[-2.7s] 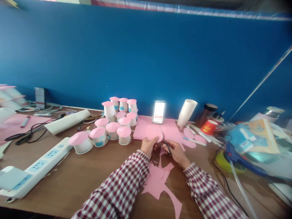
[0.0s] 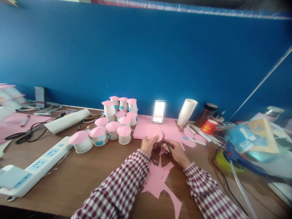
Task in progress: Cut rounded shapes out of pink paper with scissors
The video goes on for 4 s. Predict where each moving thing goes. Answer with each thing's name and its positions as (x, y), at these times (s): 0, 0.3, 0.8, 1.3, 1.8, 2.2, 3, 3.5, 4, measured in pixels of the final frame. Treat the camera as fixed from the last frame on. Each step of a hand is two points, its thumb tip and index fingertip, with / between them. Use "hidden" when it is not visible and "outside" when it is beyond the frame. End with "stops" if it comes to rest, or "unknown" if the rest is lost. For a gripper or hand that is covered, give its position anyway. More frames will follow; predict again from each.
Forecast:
left hand: (159, 135)/(156, 140) (159, 135)/(156, 140) (159, 135)/(155, 139) (159, 134)/(155, 139) (158, 134)/(155, 140) (157, 134)/(154, 137) (158, 133)/(157, 134) stops
right hand: (163, 144)/(161, 144) (163, 144)/(161, 144) (163, 144)/(161, 144) (163, 144)/(161, 144) (164, 143)/(165, 140) (167, 140)/(171, 142) (166, 140)/(168, 139) (163, 143)/(163, 136) (164, 142)/(168, 145)

